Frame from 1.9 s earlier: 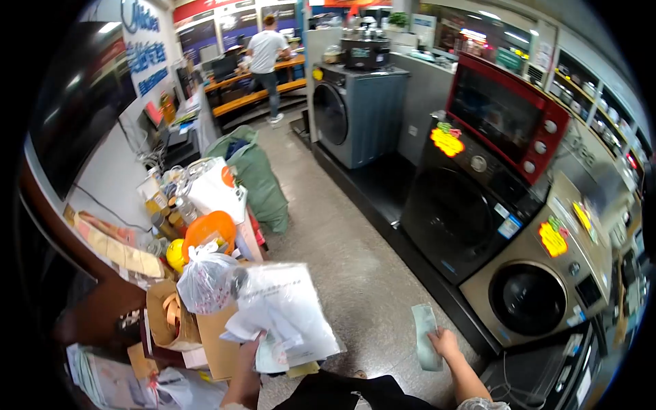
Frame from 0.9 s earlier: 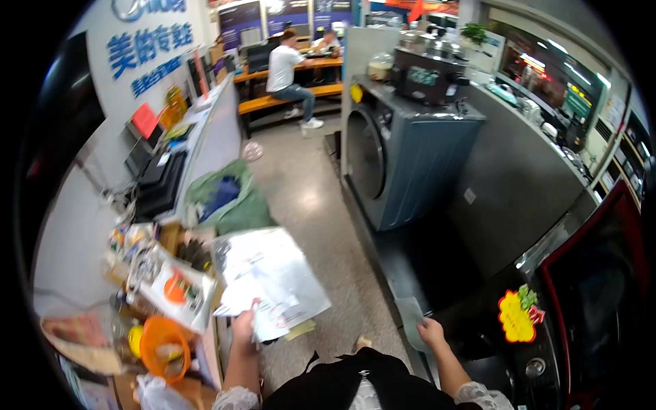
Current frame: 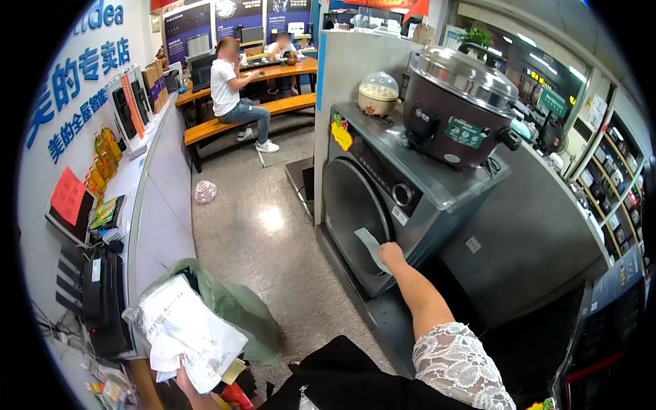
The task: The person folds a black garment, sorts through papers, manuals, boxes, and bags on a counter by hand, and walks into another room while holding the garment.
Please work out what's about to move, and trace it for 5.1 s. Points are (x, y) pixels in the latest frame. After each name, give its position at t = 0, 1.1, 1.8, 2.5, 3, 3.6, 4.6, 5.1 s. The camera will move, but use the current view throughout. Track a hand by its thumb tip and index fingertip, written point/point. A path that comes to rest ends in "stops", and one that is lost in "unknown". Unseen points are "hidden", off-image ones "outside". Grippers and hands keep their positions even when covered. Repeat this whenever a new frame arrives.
plastic-wrapped manual and papers: (188, 330) hidden hidden hidden (203, 293) (203, 289) (144, 326) (137, 306)
pale green paper slip: (372, 249) (356, 252) hidden hidden hidden hidden hidden hidden
round dark washing machine door: (357, 217) (304, 214) (305, 224) (313, 201) (285, 183) stops
small white receipt: hidden hidden hidden hidden hidden hidden (152, 351) (146, 322)
right hand: (378, 251)/(382, 252) (357, 249)/(362, 253) (311, 296)/(310, 294) (287, 274)/(288, 274) (350, 267)/(356, 261) (365, 247)/(372, 253) (138, 305)/(129, 294) (133, 280)/(126, 277)

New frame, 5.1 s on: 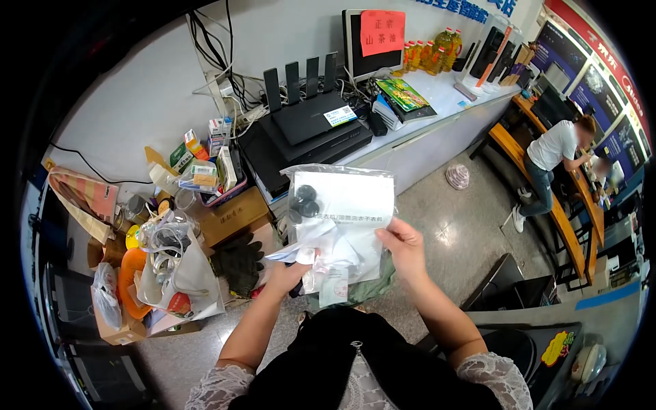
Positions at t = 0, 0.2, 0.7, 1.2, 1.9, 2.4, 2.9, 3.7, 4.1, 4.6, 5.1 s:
plastic-wrapped manual and papers: (338, 223) (346, 217) (338, 223) (329, 218) (334, 221) (264, 228) (329, 225) (340, 220) stops
black garment: hidden hidden hidden hidden hidden hidden (329, 258) (256, 283) (273, 287) (263, 335) (219, 391)
small white receipt: (333, 287) (358, 287) (358, 287) (358, 287) (358, 287) (351, 288) hidden hidden hidden hidden hidden
green woven sack: (369, 282) (369, 282) (369, 282) (369, 282) (369, 282) (369, 282) (369, 282) (360, 238) (355, 244) (340, 244) (315, 241)
left hand: (315, 256)/(313, 248) (328, 242)/(321, 234) (330, 245)/(329, 239) (336, 255)/(336, 238) (326, 249)/(323, 228) (266, 239)/(260, 233) (322, 219)/(326, 228) (232, 269)/(238, 265) (248, 270)/(254, 266) (232, 336)/(236, 330) (198, 393)/(200, 385)
right hand: (378, 234)/(376, 218) (385, 222)/(384, 207) (382, 256)/(382, 243) (341, 229)/(348, 199) (361, 223)/(365, 200) (353, 288)/(357, 277) (374, 218)/(370, 205) (401, 252)/(403, 248) (399, 266)/(406, 266) (388, 263)/(389, 268) (261, 314)/(262, 308)

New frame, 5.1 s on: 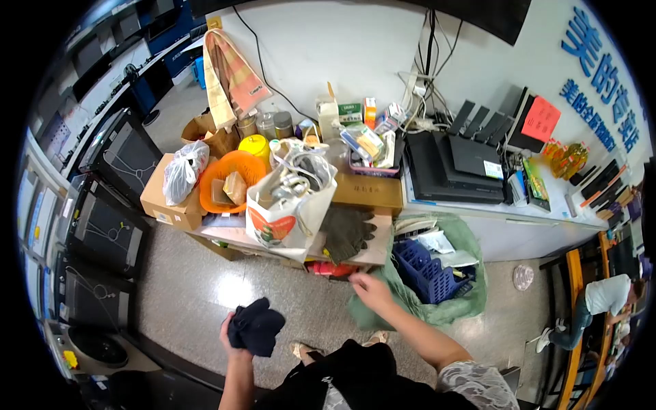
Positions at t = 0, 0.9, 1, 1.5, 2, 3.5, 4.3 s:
black garment: (256, 327) (179, 274) (180, 260) (192, 241) (172, 253) (247, 146) (246, 154)
dark olive work gloves: (347, 232) (343, 212) (355, 191) (359, 168) stops
yellow and white carton: (328, 115) (328, 115) (328, 115) (328, 115) (331, 102) (276, 134) (273, 141)
left hand: (229, 315)/(239, 309) (163, 259)/(181, 255) (163, 251)/(179, 241) (171, 232)/(183, 225) (157, 246)/(167, 239) (261, 142)/(265, 134) (256, 149)/(256, 143)
right hand: (355, 284)/(357, 280) (341, 221)/(355, 211) (355, 205)/(369, 193) (344, 146)/(359, 132) (327, 106)/(343, 99) (286, 126)/(289, 119) (276, 129)/(272, 119)

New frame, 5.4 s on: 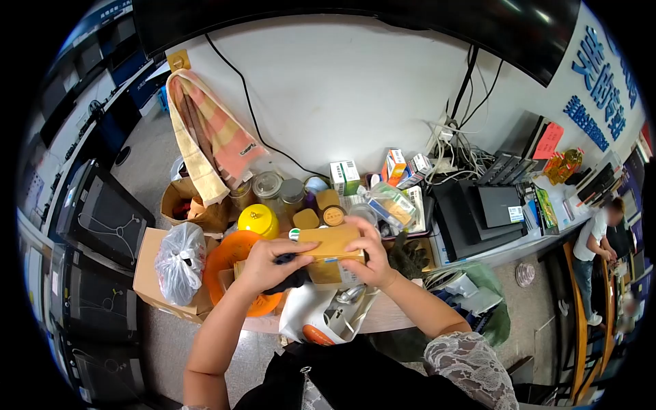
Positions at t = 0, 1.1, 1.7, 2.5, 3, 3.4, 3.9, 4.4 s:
black garment: (287, 275) (250, 320) (224, 370) (269, 369) (280, 366) (288, 363) (298, 357) hidden
yellow and white carton: (331, 254) (355, 159) (347, 153) stops
white tote bag with orange print: (326, 313) (326, 313) (326, 313) (329, 302) (321, 307) (327, 298) (331, 298) (292, 334)
left hand: (309, 260)/(313, 245) (231, 318)/(231, 311) (201, 359)/(203, 356) (272, 358)/(260, 343) (304, 352)/(296, 337) (293, 356)/(280, 340) (303, 348)/(298, 342) (271, 353)/(283, 348)
right hand: (342, 263)/(347, 249) (354, 170)/(377, 138) (360, 168)/(355, 147) (372, 260)/(373, 260) (365, 266)/(368, 265) (392, 252)/(389, 244) (370, 257)/(368, 253) (313, 302)/(317, 301)

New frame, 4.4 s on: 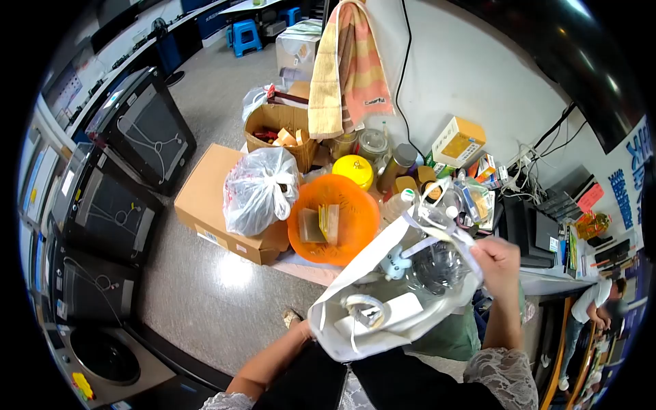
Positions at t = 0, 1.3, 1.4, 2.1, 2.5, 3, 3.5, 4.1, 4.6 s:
black garment: hidden (321, 286) (306, 297) (298, 325) (288, 329) (215, 352) (136, 326) (112, 232) (118, 160)
white tote bag with orange print: (395, 287) (356, 199) stops
clear plastic bottle with green-white cap: (404, 203) (390, 245) (398, 246) (423, 217) (423, 217) (423, 217) hidden hidden hidden
knotted translucent plastic bag: (260, 191) (260, 191) (260, 191) (260, 191) (260, 191) (260, 191) (260, 191) (237, 182) (256, 98)
left hand: (342, 307)/(351, 304) (313, 263)/(313, 247) (292, 272)/(291, 255) (278, 306)/(275, 292) (265, 312)/(264, 302) (188, 345)/(196, 343) (120, 318)/(126, 316) (103, 220)/(111, 220) (115, 150)/(119, 150)
right hand: (473, 248)/(474, 249) (376, 266)/(372, 260) (392, 264)/(390, 254) (451, 247)/(458, 233) (441, 276)/(442, 272) (276, 318)/(270, 315) (180, 262)/(175, 249) (229, 159)/(238, 156) (240, 76)/(253, 84)

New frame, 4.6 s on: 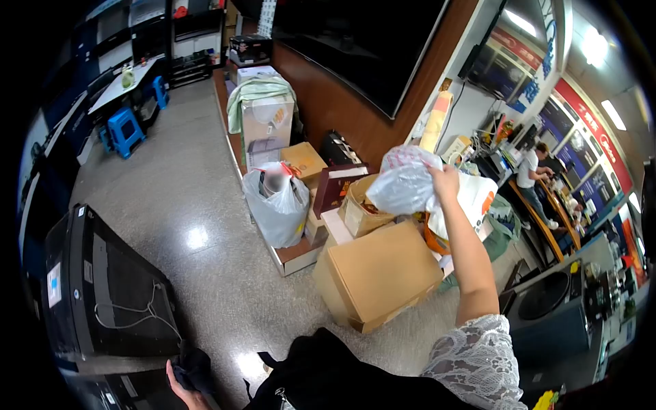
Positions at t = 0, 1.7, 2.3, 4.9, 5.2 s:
black garment: (193, 371) (154, 171) (165, 144) (161, 66) hidden
knotted translucent plastic bag: (406, 180) (382, 188) (382, 188) hidden hidden
left hand: (169, 364)/(177, 359) (149, 158)/(158, 159) (161, 134)/(168, 135) (157, 65)/(159, 66) (170, 52)/(172, 52)
right hand: (429, 168)/(437, 172) (238, 204)/(242, 207) (258, 246)/(259, 249) (205, 68)/(207, 68) (206, 56)/(207, 57)

